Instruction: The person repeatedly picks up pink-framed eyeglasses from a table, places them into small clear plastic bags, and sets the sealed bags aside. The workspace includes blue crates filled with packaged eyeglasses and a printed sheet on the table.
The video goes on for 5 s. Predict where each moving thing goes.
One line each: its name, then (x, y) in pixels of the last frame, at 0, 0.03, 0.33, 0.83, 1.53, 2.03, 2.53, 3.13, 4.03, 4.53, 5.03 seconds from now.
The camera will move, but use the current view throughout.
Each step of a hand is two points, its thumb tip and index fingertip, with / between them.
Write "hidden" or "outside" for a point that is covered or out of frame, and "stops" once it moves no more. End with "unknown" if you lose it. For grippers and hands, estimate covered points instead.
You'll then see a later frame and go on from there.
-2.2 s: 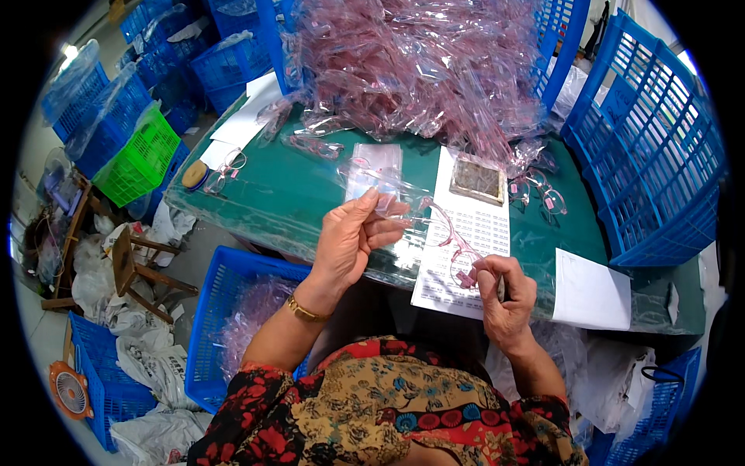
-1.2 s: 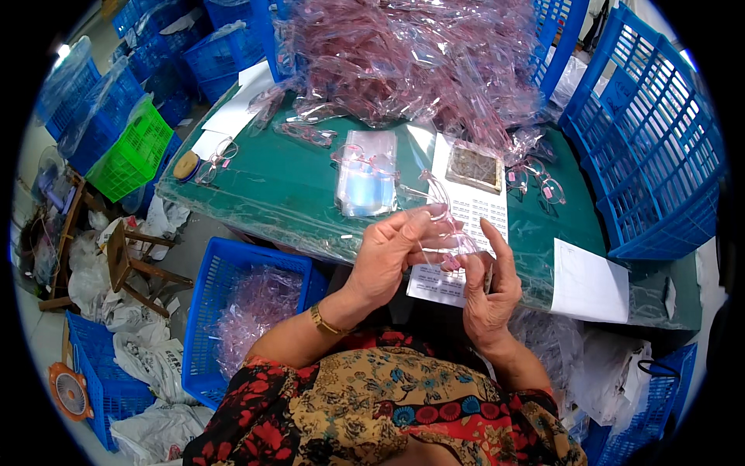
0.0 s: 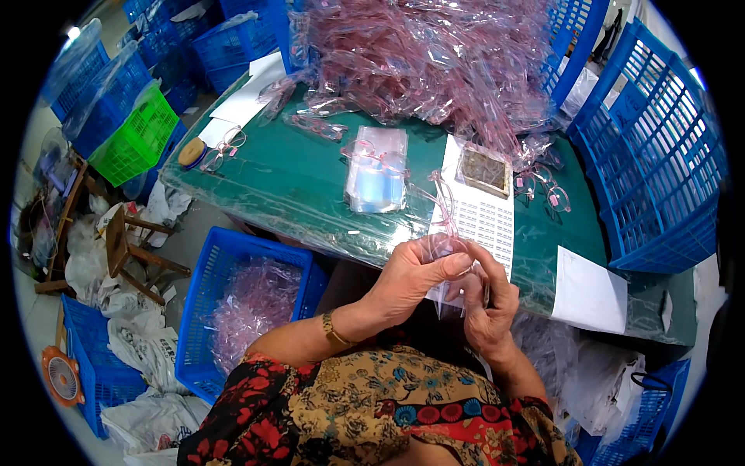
pink-framed eyeglasses: (448, 227) (448, 227) (448, 229) (414, 258) (205, 290) hidden hidden hidden hidden hidden hidden
small clear plastic bag: (443, 259) (443, 258) (451, 268) (419, 270) (206, 294) hidden hidden hidden hidden hidden hidden
pink-framed eyeglasses: (552, 191) (552, 191) (552, 191) (552, 191) (552, 191) (576, 196) (600, 201) (469, 253) (470, 253) (465, 242) (447, 246)
metal tweezers: (487, 295) (487, 294) (495, 296) (474, 307) hidden hidden (591, 233) (505, 230) (508, 208) (495, 221) (469, 266)
left hand: (464, 258)/(474, 253) (463, 258)/(474, 253) (462, 262)/(473, 241) (386, 187)/(407, 206) (197, 255)/(203, 257) (224, 292)/(218, 297) (340, 254)/(353, 256) (429, 238)/(445, 253) (427, 235)/(444, 260) (426, 231)/(450, 250) (427, 231)/(452, 247)
right hand: (462, 278)/(471, 244) (463, 278)/(470, 244) (472, 279)/(472, 255) (453, 293)/(439, 281) (560, 215)/(555, 202) (566, 199)/(565, 194) (586, 226)/(580, 230) (510, 225)/(506, 238) (502, 205)/(515, 212) (482, 222)/(492, 232) (447, 265)/(469, 264)

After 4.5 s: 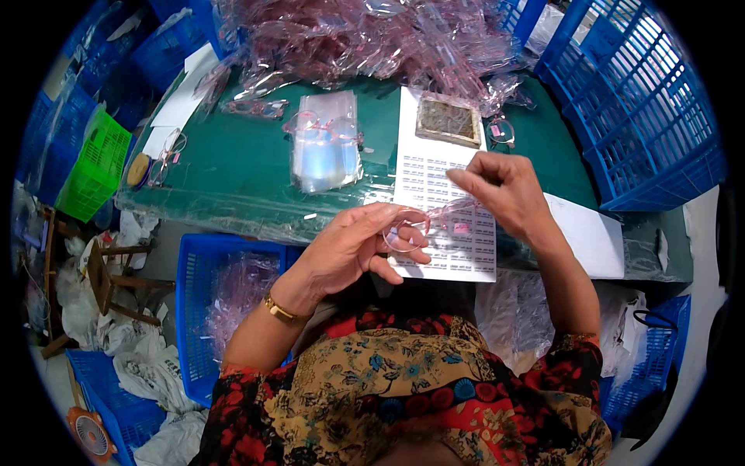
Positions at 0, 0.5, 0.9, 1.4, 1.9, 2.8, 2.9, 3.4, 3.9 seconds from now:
pink-framed eyeglasses: (431, 224) (412, 232) (410, 237) (409, 238) (402, 241) (423, 226) stops
metal tweezers: (470, 177) (446, 234) (450, 236) (450, 236) (450, 235) (500, 200) (495, 198) (486, 204) (471, 200)
left hand: (390, 202)/(423, 217) (391, 202)/(424, 213) (392, 202)/(424, 213) (391, 202)/(423, 213) (394, 204)/(426, 214) (391, 226)/(416, 211) (386, 225)/(412, 211) (403, 229)/(412, 216) (378, 201)/(395, 201)
right hand: (454, 181)/(468, 189) (421, 237)/(447, 231) (425, 238)/(454, 239) (421, 237)/(452, 236) (423, 237)/(453, 235) (470, 199)/(482, 187) (470, 196)/(471, 190) (459, 204)/(452, 207) (460, 207)/(455, 216)

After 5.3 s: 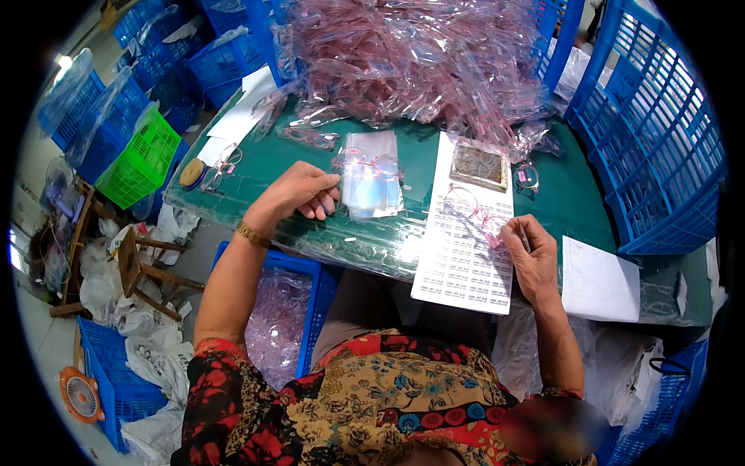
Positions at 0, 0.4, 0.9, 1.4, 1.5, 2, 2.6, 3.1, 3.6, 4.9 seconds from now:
pink-framed eyeglasses: (478, 214) (489, 210) (459, 249) (458, 245) (457, 245) (453, 248) (453, 248) (449, 243) (454, 237) (450, 228)
small clear plastic bag: (359, 181) (320, 176) (361, 191) (380, 200) (385, 201) (384, 197) (383, 195) (411, 187) (431, 228) (446, 264)
metal tweezers: (524, 238) (531, 241) (516, 298) (509, 293) (506, 291) (504, 289) (503, 288) (499, 290) (494, 292) (492, 287)
left hand: (339, 173)/(330, 196) (315, 190)/(329, 213) (364, 197)/(386, 201) (374, 200)/(397, 204) (379, 201)/(402, 206) (377, 197)/(402, 200) (375, 197)/(398, 200) (406, 211)/(433, 209) (430, 219)/(448, 217) (462, 261)/(470, 249)
right hand: (503, 231)/(507, 236) (513, 228)/(512, 231) (486, 287)/(496, 275) (479, 283)/(490, 268) (477, 282)/(488, 267) (475, 279)/(485, 266) (475, 279)/(485, 262) (471, 277)/(490, 244) (471, 276)/(492, 241) (465, 282)/(485, 233)

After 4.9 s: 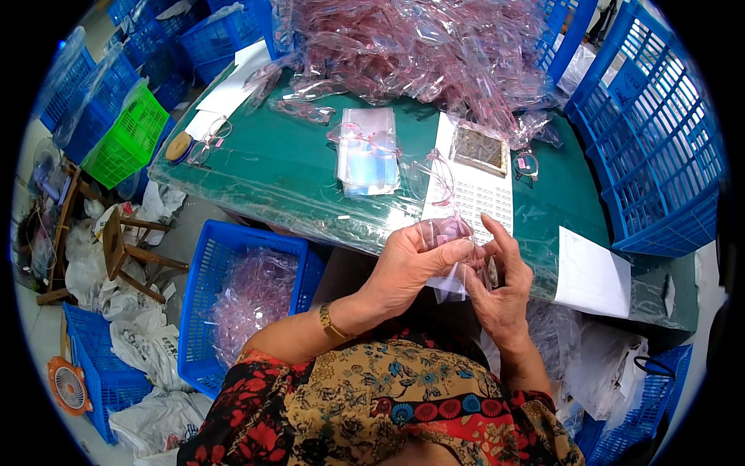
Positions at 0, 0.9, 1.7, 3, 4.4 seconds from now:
pink-framed eyeglasses: (451, 210) (416, 243) hidden hidden hidden
small clear plastic bag: (445, 247) (419, 257) hidden hidden hidden
pink-framed eyeglasses: (526, 164) (526, 164) (528, 168) (470, 221) (468, 229)
metal tweezers: (491, 273) (476, 288) hidden (523, 216) (522, 198)
left hand: (463, 244)/(471, 232) (380, 165)/(399, 196) (223, 252)/(219, 247) (440, 178)/(459, 210) (439, 191)/(448, 220)
right hand: (463, 267)/(487, 216) (452, 288)/(441, 244) (542, 164)/(542, 173) (503, 233)/(501, 232) (510, 194)/(524, 201)

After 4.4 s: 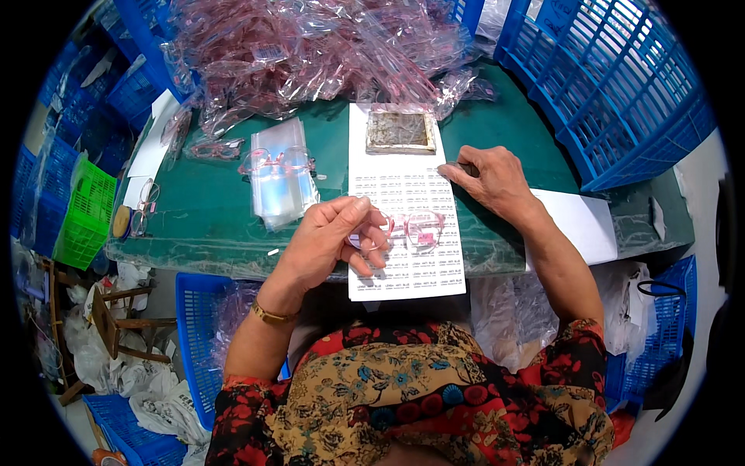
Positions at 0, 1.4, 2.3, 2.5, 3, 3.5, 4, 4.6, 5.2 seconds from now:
pink-framed eyeglasses: (398, 231) (377, 221) (381, 220) (381, 220) (382, 219) (384, 210) (380, 215) (398, 177) (403, 182)
metal tweezers: (463, 169) (418, 224) (419, 224) (419, 224) (419, 223) (468, 188) (451, 194) (469, 185) (472, 187)
left hand: (358, 197)/(381, 222) (365, 196)/(392, 204) (364, 196)/(390, 204) (365, 195)/(392, 204) (374, 212)/(390, 203) (366, 215)/(382, 203) (368, 216)/(374, 205) (234, 166)/(235, 188) (258, 173)/(252, 193)
right hand: (447, 170)/(467, 171) (389, 227)/(420, 228) (392, 227)/(423, 229) (392, 227)/(421, 227) (393, 227)/(422, 225) (433, 189)/(446, 181) (427, 196)/(420, 193) (444, 181)/(441, 178) (448, 182)/(447, 179)

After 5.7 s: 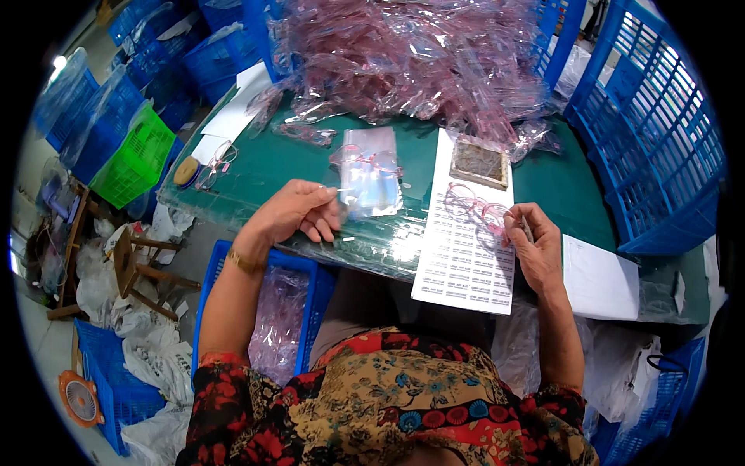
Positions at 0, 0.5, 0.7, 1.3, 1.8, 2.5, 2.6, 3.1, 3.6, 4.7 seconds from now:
pink-framed eyeglasses: (480, 210) (475, 212) (478, 213) (468, 238) (457, 244) (447, 238) (448, 237) (445, 236) (433, 235) (409, 269)
small clear plastic bag: (347, 192) (320, 215) (319, 214) (373, 208) (374, 200) (413, 212) (413, 209) (425, 238) (425, 250) (412, 276)
metal tweezers: (526, 230) (522, 227) (526, 227) (517, 297) (506, 300) (493, 289) (493, 289) (490, 289) (486, 291) (482, 299)
left hand: (333, 185)/(323, 212) (312, 199)/(320, 230) (309, 196)/(324, 219) (354, 193)/(379, 195) (351, 189)/(377, 189) (407, 213)/(434, 209) (407, 215)/(432, 212) (425, 228)/(441, 220) (438, 240)/(453, 236) (366, 208)/(386, 222)
right hand: (506, 224)/(506, 219) (502, 225)/(502, 224) (507, 220)/(507, 222) (493, 278)/(503, 269) (480, 282)/(492, 274) (466, 273)/(486, 234) (466, 274)/(488, 233) (466, 275)/(485, 234) (447, 289)/(473, 237) (455, 295)/(443, 271)

